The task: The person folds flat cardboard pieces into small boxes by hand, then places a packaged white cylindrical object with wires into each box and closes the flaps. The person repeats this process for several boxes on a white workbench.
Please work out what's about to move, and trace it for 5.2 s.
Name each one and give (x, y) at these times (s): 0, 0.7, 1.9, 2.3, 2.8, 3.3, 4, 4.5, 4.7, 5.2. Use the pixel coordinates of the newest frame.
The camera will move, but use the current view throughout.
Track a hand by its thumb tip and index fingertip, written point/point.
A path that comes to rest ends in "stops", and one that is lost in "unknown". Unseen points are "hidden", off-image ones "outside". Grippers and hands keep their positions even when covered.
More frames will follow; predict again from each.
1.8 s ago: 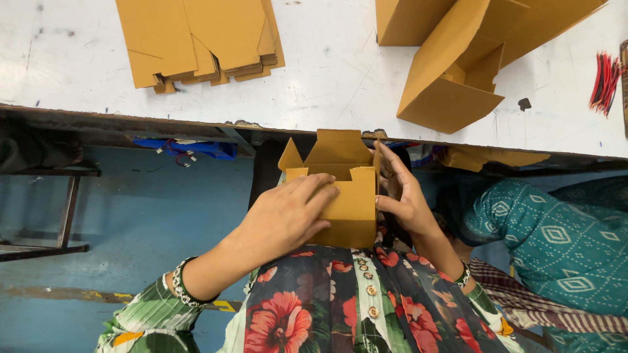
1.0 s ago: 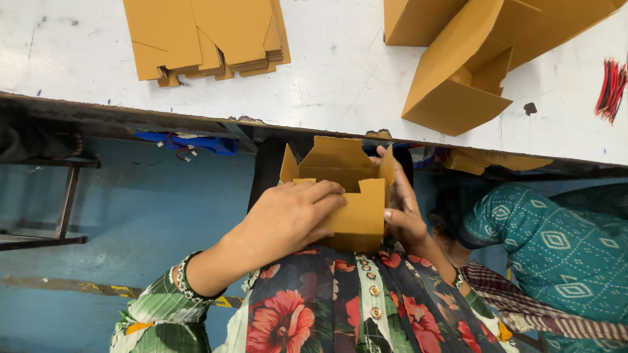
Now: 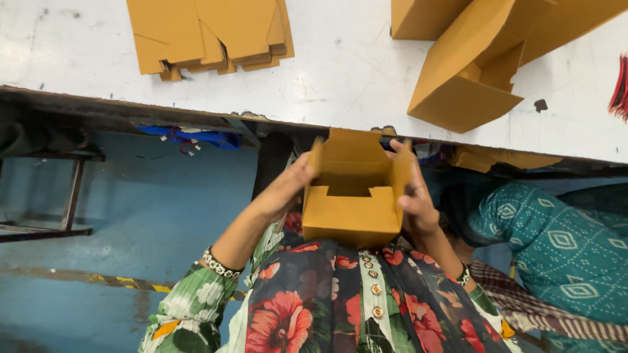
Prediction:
brown cardboard box: (353, 194) (349, 200) (338, 212) (341, 211) (339, 216) (314, 209) (532, 121) (506, 51) (464, 62) (464, 62)
brown cardboard box: (206, 29) (206, 29) (206, 29) (206, 29) (206, 29) (206, 29) (206, 29) (206, 29) (206, 29) outside
left hand: (319, 168)/(323, 142) (329, 171)/(333, 158) (335, 207)/(340, 175) (338, 201)/(337, 169) (343, 190)/(340, 177) (255, 185)/(266, 182) (317, 156)/(319, 139) (302, 161)/(301, 146) (265, 131)/(257, 114) (250, 69)/(244, 33)
right hand: (409, 199)/(392, 144) (408, 186)/(382, 158) (373, 223)/(357, 167) (356, 209)/(360, 172) (356, 200)/(358, 178) (371, 202)/(358, 191) (455, 176)/(457, 168) (462, 97)/(507, 71) (445, 128)/(502, 108) (447, 167)/(480, 149)

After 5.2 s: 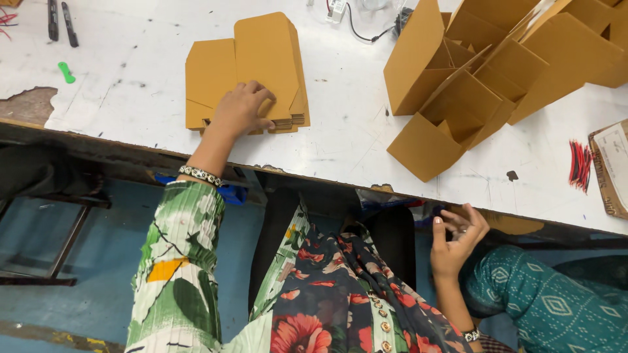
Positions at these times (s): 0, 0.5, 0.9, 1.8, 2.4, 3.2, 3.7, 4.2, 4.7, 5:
brown cardboard box: (243, 73) (248, 45) (336, 196) (344, 224) (345, 222) (341, 227) (341, 230) (344, 228) (342, 231) (341, 234)
left hand: (272, 127)/(271, 100) outside/(192, 5) (320, 141)/(321, 144) (327, 174)/(327, 159) (341, 250)/(352, 211) (323, 219)/(327, 194) (303, 225)/(310, 206) (332, 268)/(342, 236) (317, 217)/(318, 198) (324, 236)/(324, 208)
right hand: (437, 218)/(465, 203) (414, 216)/(437, 196) (338, 198)/(394, 143) (375, 228)/(374, 184) (383, 234)/(374, 193) (365, 237)/(384, 194) (372, 240)/(382, 199) (371, 238)/(373, 194) (381, 224)/(370, 192) (371, 219)/(364, 206)

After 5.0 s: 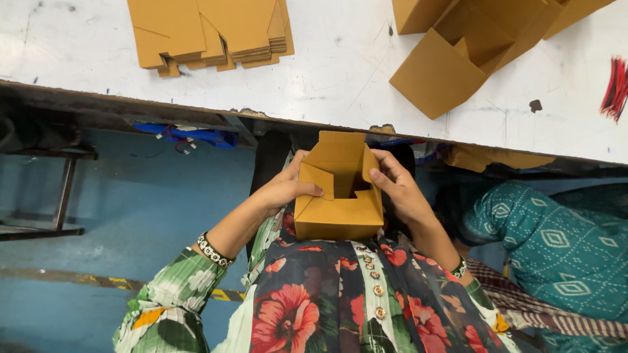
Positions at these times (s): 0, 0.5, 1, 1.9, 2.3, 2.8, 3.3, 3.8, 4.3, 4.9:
brown cardboard box: (339, 191) (332, 191) (338, 203) (336, 204) (338, 202) (340, 205) (346, 197) (345, 198) (340, 183) (384, 57)
left hand: (321, 190)/(320, 160) (312, 151)/(309, 159) (315, 164)/(327, 167) (322, 194)/(327, 168) (325, 173)/(326, 163) (305, 164)/(317, 163) (339, 228)/(321, 177) (337, 226)/(325, 185) (306, 192)/(305, 155) (282, 128)/(239, 88)
right hand: (372, 170)/(364, 155) (360, 180)/(355, 159) (357, 192)/(352, 165) (344, 198)/(339, 166) (353, 197)/(343, 166) (362, 182)/(354, 158) (366, 187)/(362, 166) (364, 199)/(356, 166) (376, 189)/(369, 177) (340, 76)/(336, 12)

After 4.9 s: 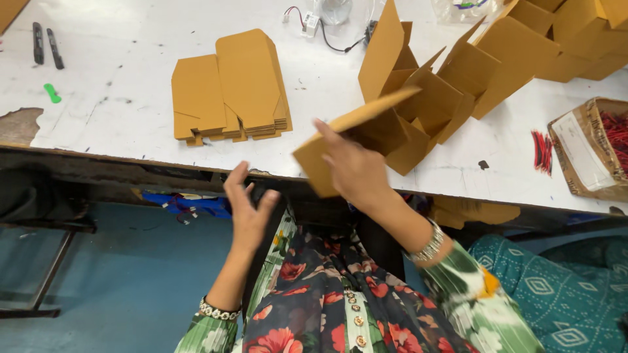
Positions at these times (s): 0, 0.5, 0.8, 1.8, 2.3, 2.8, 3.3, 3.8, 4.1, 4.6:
brown cardboard box: (424, 123) (424, 123) (424, 123) (424, 123) (424, 123) (424, 123) (436, 149) (421, 148) (425, 141) (370, 124)
brown cardboard box: (353, 142) (340, 144) (347, 138) (298, 93) (291, 102) (306, 118) (332, 106) stops
brown cardboard box: (466, 76) (466, 76) (466, 76) (466, 76) (466, 76) (466, 76) (484, 88) (470, 97) (488, 80) (414, 57)
brown cardboard box: (388, 61) (388, 61) (388, 61) (388, 61) (388, 61) (388, 61) (388, 61) (388, 61) (403, 77) (327, 63)
left hand: (278, 195)/(244, 165) (338, 198)/(291, 138) (354, 195)/(301, 143) (312, 154)/(268, 124) (305, 152)/(252, 128) (292, 159)/(252, 134) (298, 154)/(271, 134) (300, 153)/(275, 133) (300, 153)/(276, 134) (310, 159)/(287, 140)
right hand: (323, 155)/(317, 115) (373, 177)/(381, 163) (397, 180)/(402, 174) (299, 17)/(299, 23) (333, 89)/(336, 80) (463, 127)/(467, 127) (456, 106)/(474, 57) (446, 99)/(426, 79) (441, 99)/(446, 96) (378, 67)/(381, 42)

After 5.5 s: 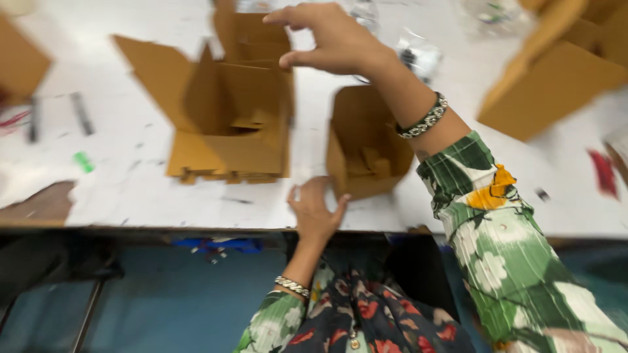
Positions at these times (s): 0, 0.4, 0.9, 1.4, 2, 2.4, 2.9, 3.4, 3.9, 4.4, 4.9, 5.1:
brown cardboard box: (167, 78) (140, 64) stops
brown cardboard box: (535, 86) (534, 92) (462, 76) (462, 76) (462, 76) (462, 76) (462, 76) (453, 70) (492, 25) (330, 72) outside (20, 156)
brown cardboard box: hidden (592, 50) (592, 50) (592, 50) (565, 42) (551, 101) (522, 141) (477, 140) (495, 114) (308, 160) (92, 214) (125, 185)
brown cardboard box: hidden hidden hidden (573, 11) (576, 16) (553, 64) (531, 68) (534, 73) (578, 4) (353, 45) (32, 103) (115, 78)
left hand: (347, 194)/(328, 178) (339, 194)/(321, 179) (325, 193)/(312, 182) (314, 191)/(303, 180) (285, 208)/(270, 197) (311, 187)/(296, 175) (318, 185)/(306, 173) (323, 189)/(312, 179) (323, 187)/(313, 178) (329, 190)/(316, 179) (335, 199)/(326, 177) (318, 224)/(307, 212)
right hand: (289, 61)/(277, 15) (564, 73)/(573, 67) (561, 122)/(536, 121) (576, 69)/(587, 71) (544, 52)/(550, 34) (525, 106)/(543, 85) (504, 105)/(489, 75) (474, 95)/(474, 67) (548, 69)/(540, 59) (357, 107)/(353, 99) (53, 156)/(43, 148) (120, 137)/(92, 133)

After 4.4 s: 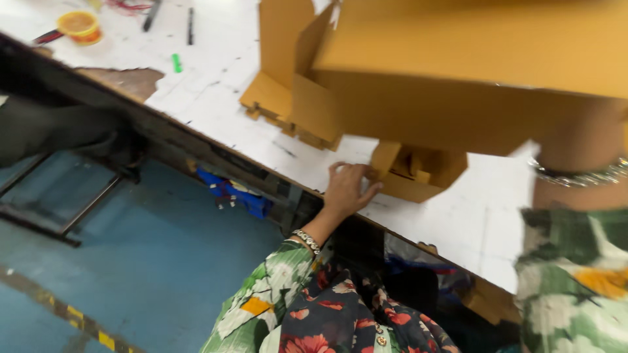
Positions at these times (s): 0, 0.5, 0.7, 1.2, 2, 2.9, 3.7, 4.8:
brown cardboard box: (314, 103) (314, 103) (314, 103) (293, 120) (304, 96) (342, 133) (284, 88) (284, 88)
brown cardboard box: (417, 172) (417, 172) (417, 172) (417, 172) (417, 172) (417, 172) (417, 172) (397, 154)
brown cardboard box: (442, 74) (68, 45) (143, 33) (159, 27) (184, 7) stops
brown cardboard box: (382, 145) (176, 107) (210, 97) (230, 76) (218, 62) (248, 59) (233, 39) (233, 39)
brown cardboard box: (480, 58) outside outside outside stops
left hand: (380, 184)/(372, 169) (377, 196)/(377, 173) (354, 211)/(348, 197) (296, 170)/(266, 145) (256, 120)/(224, 100) (211, 76)/(204, 75) (329, 198)/(323, 180) (367, 203)/(355, 141)
right hand: (449, 117)/(447, 108) (173, 41)/(170, 30) (226, 53)/(207, 38) (234, 21)/(219, 16) (308, 109)/(303, 44) (352, 159)/(338, 144) (409, 219)/(432, 200) (453, 188)/(440, 187)

